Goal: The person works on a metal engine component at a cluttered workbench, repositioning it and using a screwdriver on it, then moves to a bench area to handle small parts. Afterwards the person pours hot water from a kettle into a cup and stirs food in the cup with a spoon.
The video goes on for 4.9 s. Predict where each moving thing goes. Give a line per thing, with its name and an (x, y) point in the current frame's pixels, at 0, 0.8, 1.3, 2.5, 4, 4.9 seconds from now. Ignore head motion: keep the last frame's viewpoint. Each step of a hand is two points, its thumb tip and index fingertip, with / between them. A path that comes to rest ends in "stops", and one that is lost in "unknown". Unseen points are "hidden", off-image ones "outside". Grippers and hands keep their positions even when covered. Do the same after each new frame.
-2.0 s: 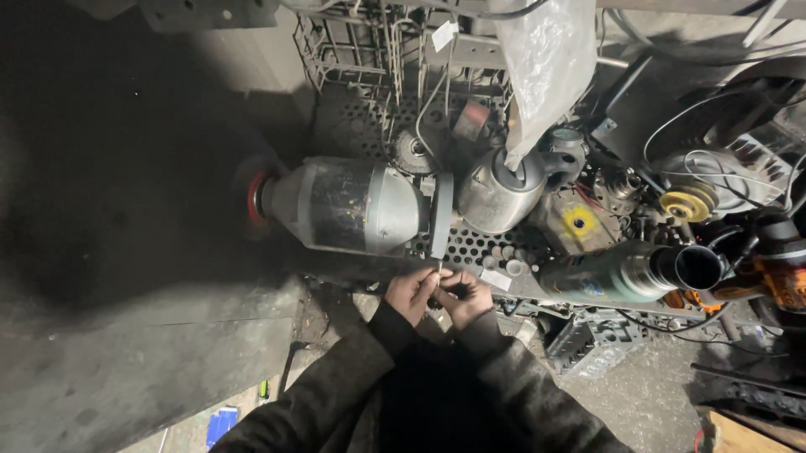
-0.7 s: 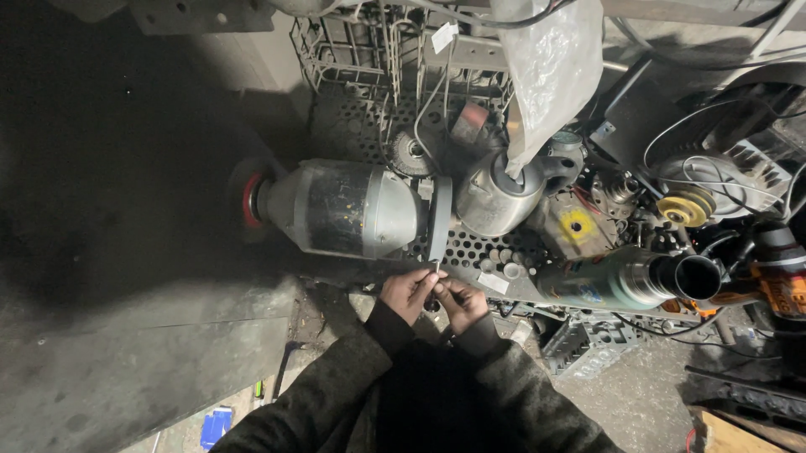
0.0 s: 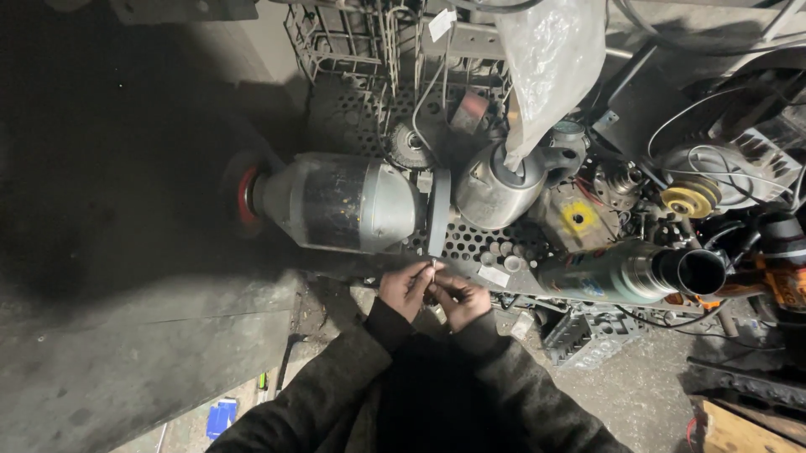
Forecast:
steel engine valve: (432, 279) (436, 276) hidden hidden outside hidden
left hand: (431, 269)/(439, 264) (436, 270)/(442, 263) (386, 280)/(388, 278) (414, 291)/(405, 286) outside unknown
right hand: (431, 290)/(428, 279) (434, 282)/(438, 277) (474, 303)/(471, 296) (569, 287)/(595, 269) outside outside

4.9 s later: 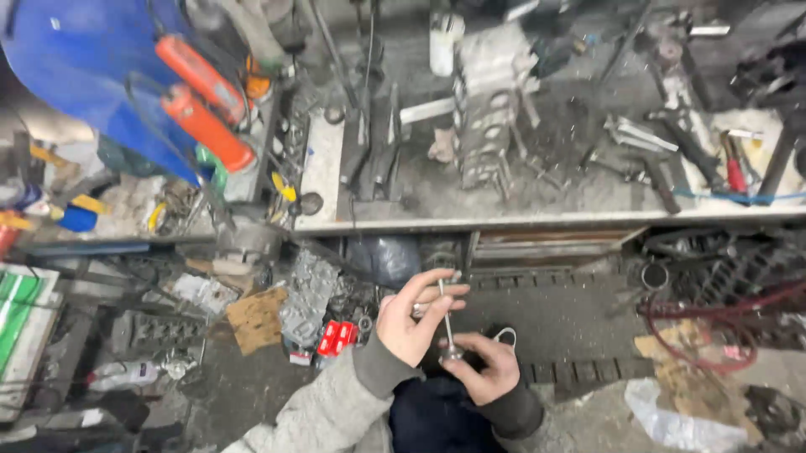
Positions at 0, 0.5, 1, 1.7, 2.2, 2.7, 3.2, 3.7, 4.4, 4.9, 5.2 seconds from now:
steel engine valve: (447, 325) (516, 206) (495, 154) (510, 126) (510, 94) (508, 84) (498, 83) (486, 66) (475, 57) (476, 52) (478, 51)
aluminium cylinder head: (491, 103) (491, 103) (491, 78) (505, 73) (504, 87) (500, 82) (494, 80) (487, 78) (479, 69) stops
left hand: (446, 302)/(451, 276) (492, 175)/(497, 168) (454, 106)/(506, 48) (528, 47)/(512, 42) (525, 49)/(509, 34) (521, 44)/(505, 30) (513, 39)/(495, 24) (503, 24)/(486, 7) (494, 10)/outside (494, 10)/(469, 1) (494, 14)/(469, 4)
right hand: (447, 361)/(449, 342) (532, 237)/(537, 224) (510, 183)/(504, 173) (532, 150)/(522, 140) (519, 107)/(510, 99) (520, 90)/(513, 84) (511, 99)/(504, 92) (493, 81)/(488, 72) (478, 71)/(470, 66) (485, 67)/(477, 63) (487, 66)/(480, 64)

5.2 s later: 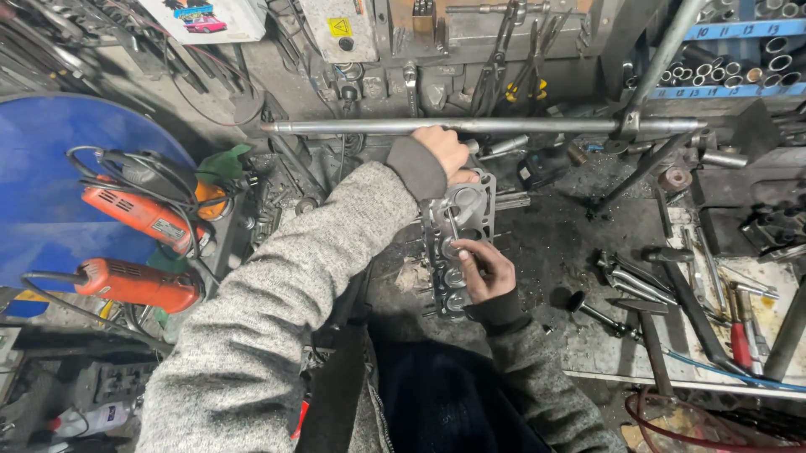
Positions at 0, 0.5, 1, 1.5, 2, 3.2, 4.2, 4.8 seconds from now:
aluminium cylinder head: (458, 239) (462, 238) (458, 234) (465, 238) (412, 287) (419, 290) (418, 276) (422, 277)
metal gauge bar with pins: (527, 325) (527, 325) (527, 325) (527, 325) (527, 325) (509, 293) (467, 272) (470, 275)
left hand: (476, 184)/(450, 163) (480, 184)/(460, 160) (480, 193)/(456, 177) (480, 211)/(467, 194) (414, 336)/(405, 263) (401, 302)/(385, 292) (405, 299)/(391, 277) (410, 301)/(392, 277)
right hand: (462, 251)/(455, 243) (468, 254)/(461, 244) (470, 244)/(509, 204) (465, 243)/(498, 220) (407, 384)/(426, 335) (520, 288)/(505, 281) (480, 264)/(472, 259) (481, 267)/(474, 265)

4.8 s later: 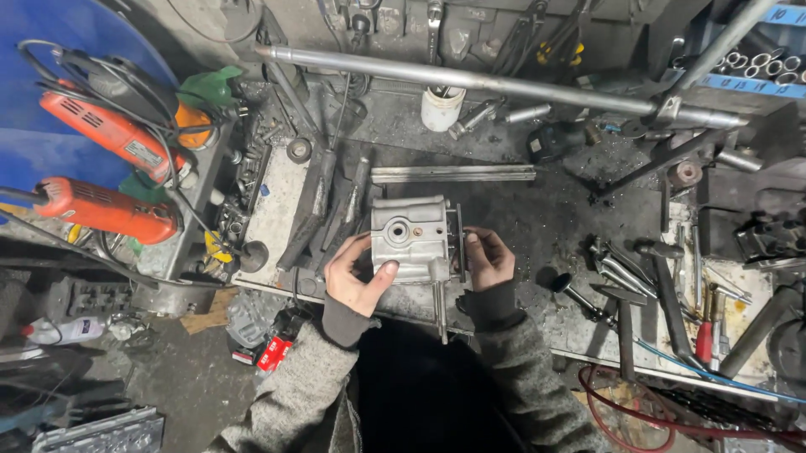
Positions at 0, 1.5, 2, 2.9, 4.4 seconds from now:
left hand: (395, 263)/(380, 235) (391, 260)/(378, 229) (394, 259)/(375, 229) (386, 283)/(368, 232) (376, 284)/(353, 224)

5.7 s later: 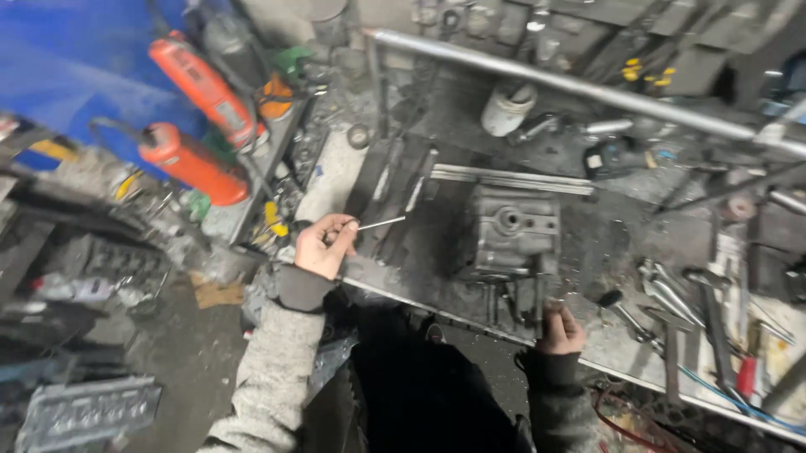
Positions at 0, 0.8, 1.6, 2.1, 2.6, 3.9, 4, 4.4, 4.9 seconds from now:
steel engine valve: (374, 225) outside outside outside outside outside outside outside outside
left hand: (356, 229)/(358, 224) outside outside outside outside outside outside outside outside
right hand: (553, 307)/(542, 306) outside outside outside outside outside outside outside outside

